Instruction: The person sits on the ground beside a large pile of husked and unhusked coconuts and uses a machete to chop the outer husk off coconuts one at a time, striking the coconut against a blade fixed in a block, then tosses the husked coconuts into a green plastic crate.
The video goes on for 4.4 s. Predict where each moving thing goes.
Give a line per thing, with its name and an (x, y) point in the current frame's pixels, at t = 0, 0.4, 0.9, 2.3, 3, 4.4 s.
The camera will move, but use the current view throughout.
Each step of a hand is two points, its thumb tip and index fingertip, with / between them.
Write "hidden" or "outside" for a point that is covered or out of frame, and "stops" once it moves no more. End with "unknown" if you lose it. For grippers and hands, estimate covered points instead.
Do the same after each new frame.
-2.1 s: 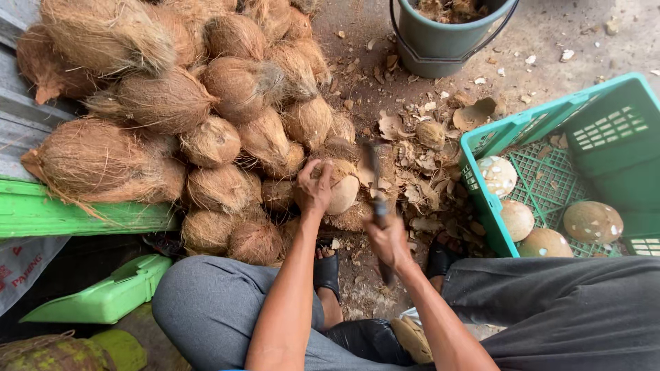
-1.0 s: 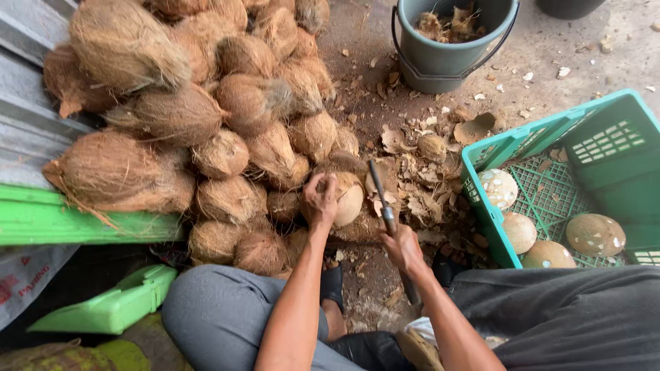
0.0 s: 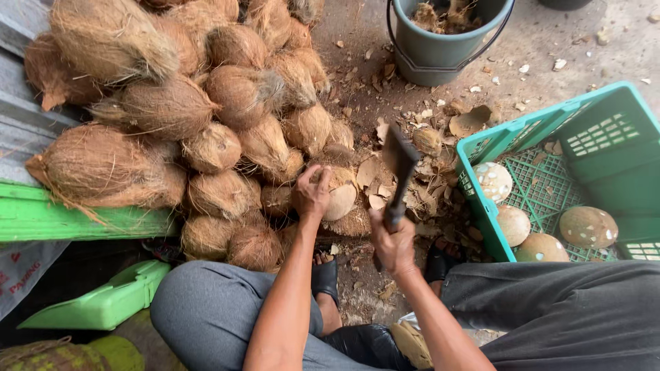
machete with wooden handle: (397, 201) (367, 213) (382, 207) (379, 210) (379, 205) (449, 197)
left hand: (326, 169)/(322, 178) (327, 171)/(324, 173) (330, 169)/(326, 172) (330, 167)/(323, 172) (322, 169)/(314, 173) (332, 177)/(306, 174)
right hand: (370, 215)/(373, 232) (363, 221)/(368, 235) (370, 222)/(373, 229) (366, 226)/(379, 242) (364, 217)/(373, 236) (428, 215)/(438, 221)

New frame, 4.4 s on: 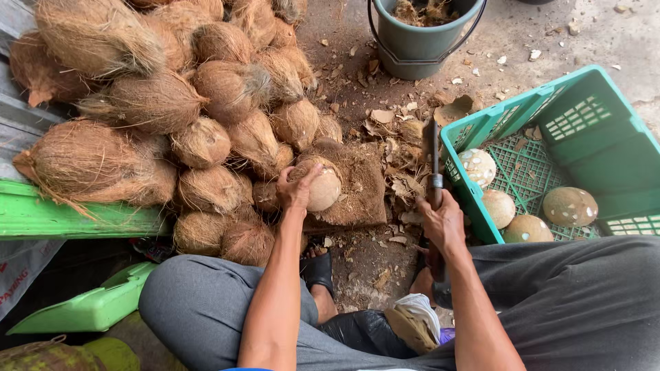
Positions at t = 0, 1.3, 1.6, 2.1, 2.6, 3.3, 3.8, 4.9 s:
partly shelled round coconut: (317, 184) (328, 184) (330, 186) (329, 184) (331, 185) (325, 189) (326, 186) (329, 184)
machete with wooden handle: (435, 181) (368, 201) (373, 202) (372, 193) (368, 196) (377, 192) (398, 181) (372, 201)
left hand: (320, 167)/(295, 166) (316, 158)/(309, 163) (318, 160)/(309, 167) (314, 162)/(309, 170) (329, 158)/(306, 164) (316, 165)/(311, 171) (318, 163)/(310, 166) (330, 160)/(319, 159)
right hand: (415, 199)/(426, 205) (361, 220)/(366, 230) (360, 213)/(369, 228) (361, 211)/(370, 226) (360, 214)/(371, 227) (362, 212)/(368, 225) (372, 201)/(377, 219) (362, 217)/(372, 229)

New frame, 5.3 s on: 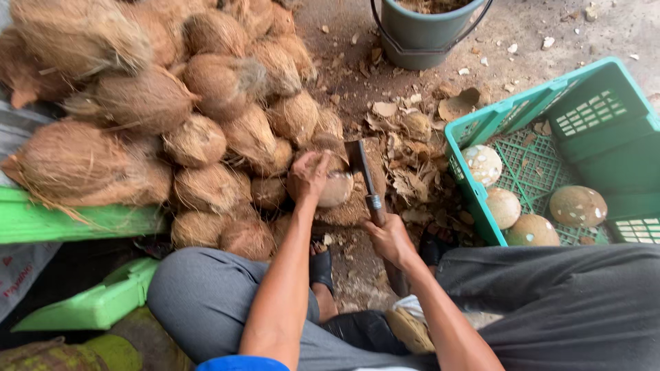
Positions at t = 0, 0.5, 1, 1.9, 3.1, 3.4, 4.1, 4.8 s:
machete with wooden handle: (372, 200) (376, 193) (382, 195) (367, 205) (388, 187) (378, 191) (375, 199) (366, 206)
left hand: (327, 155)/(321, 152) (324, 156)/(316, 159) (323, 159)/(317, 161) (314, 166)/(306, 159) (318, 157)/(316, 163) (317, 156)/(315, 162) (321, 150)/(319, 157) (316, 152)/(315, 160)
right hand: (363, 216)/(369, 229) (362, 215)/(369, 228) (366, 212)/(368, 222) (356, 224)/(365, 235) (368, 205)/(373, 222) (364, 210)/(365, 219) (363, 216)/(361, 219) (357, 220)/(364, 233)

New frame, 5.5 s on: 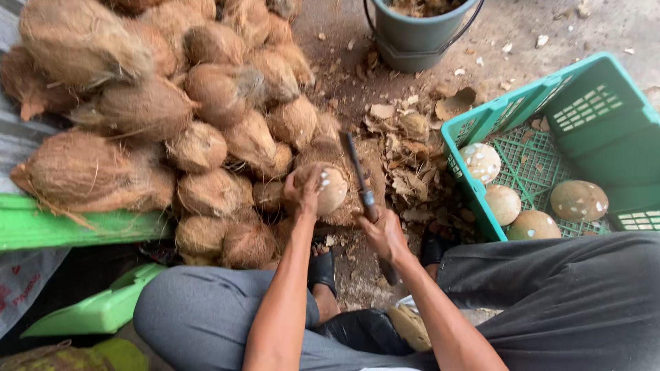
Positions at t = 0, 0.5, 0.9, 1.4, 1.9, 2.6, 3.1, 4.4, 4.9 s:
partly shelled round coconut: (323, 190) (330, 189) (329, 194) (334, 191) (334, 187) (333, 186) (329, 187) (323, 199) (320, 204)
machete with wooden handle: (367, 197) (375, 201) (378, 198) (378, 208) (383, 201) (407, 190) (368, 205) (365, 218) (370, 211)
left hand: (317, 170)/(298, 174) (324, 166)/(303, 171) (323, 173)/(302, 177) (335, 174)/(315, 166) (332, 163)/(324, 164) (325, 165)/(326, 171) (324, 164)/(323, 173) (314, 177)/(314, 183) (311, 188)/(308, 194)
right hand: (358, 218)/(363, 227) (366, 217)/(368, 219) (364, 216)/(376, 232) (368, 228)/(379, 230) (369, 215)/(381, 229) (379, 207)/(385, 228) (363, 221)/(367, 236) (356, 236)/(363, 241) (354, 237)/(363, 252)

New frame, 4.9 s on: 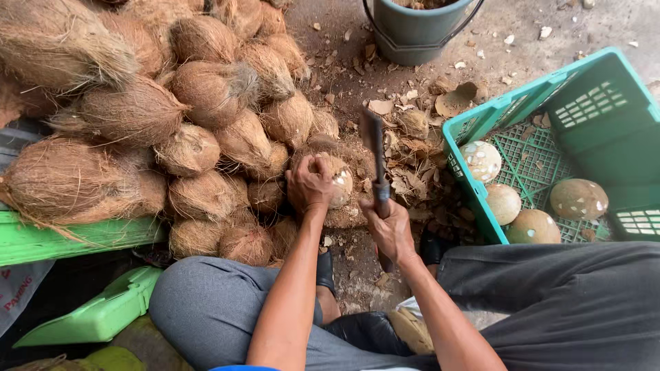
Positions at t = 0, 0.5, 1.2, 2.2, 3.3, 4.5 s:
partly shelled round coconut: (328, 182) (324, 190) (334, 173) stops
machete with wooden handle: (381, 187) (387, 200) (383, 188) (381, 193) (375, 197) (386, 191)
left hand: (319, 165)/(315, 173) (313, 171)/(312, 177) (333, 162)/(310, 149) (328, 149)/(313, 147) (324, 149)/(314, 148) (317, 150)/(314, 153)

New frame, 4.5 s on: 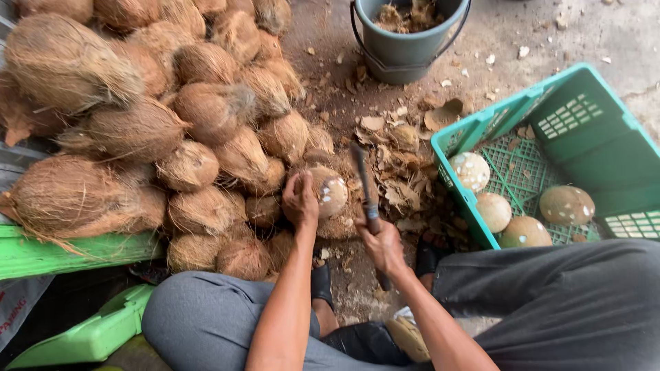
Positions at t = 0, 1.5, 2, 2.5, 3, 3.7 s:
machete with wooden handle: (370, 210) (369, 207) (367, 209) (378, 196) (392, 190) (362, 204)
right hand: (360, 225)/(365, 238) (360, 224)/(367, 229) (358, 224)/(366, 236) (362, 220)/(369, 232) (367, 213)/(370, 229) (353, 222)/(364, 234)

